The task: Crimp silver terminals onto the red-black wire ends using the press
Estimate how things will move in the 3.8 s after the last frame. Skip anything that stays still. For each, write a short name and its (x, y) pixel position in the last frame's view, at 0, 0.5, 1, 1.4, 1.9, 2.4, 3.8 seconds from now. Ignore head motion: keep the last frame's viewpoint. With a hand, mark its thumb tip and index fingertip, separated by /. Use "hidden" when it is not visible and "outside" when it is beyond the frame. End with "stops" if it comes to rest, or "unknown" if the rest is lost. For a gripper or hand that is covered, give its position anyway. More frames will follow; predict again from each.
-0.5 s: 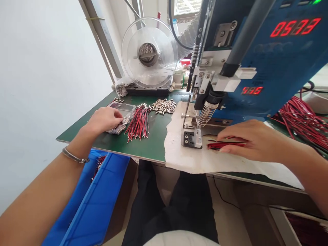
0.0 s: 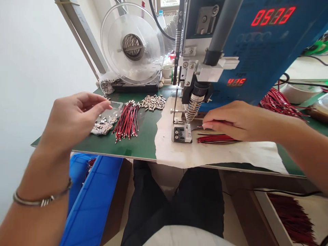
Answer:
red-black wire: (208, 128) (208, 127) (206, 128) (206, 126) (206, 127) (207, 127) (192, 129)
small silver terminal: (110, 105) (151, 104) (176, 119) (181, 121) (184, 124) (184, 125) (172, 124)
left hand: (110, 101)/(109, 104) (153, 102)/(154, 109) (176, 114)/(174, 121) (180, 118)/(178, 125) (185, 123)/(183, 125) (184, 122)/(181, 127) (174, 119)/(172, 127)
right hand: (204, 126)/(207, 132) (202, 127)/(199, 132) (196, 129)/(195, 130) (196, 126)/(194, 126) (196, 127)/(196, 131) (194, 127)/(193, 132) (196, 124)/(190, 133)

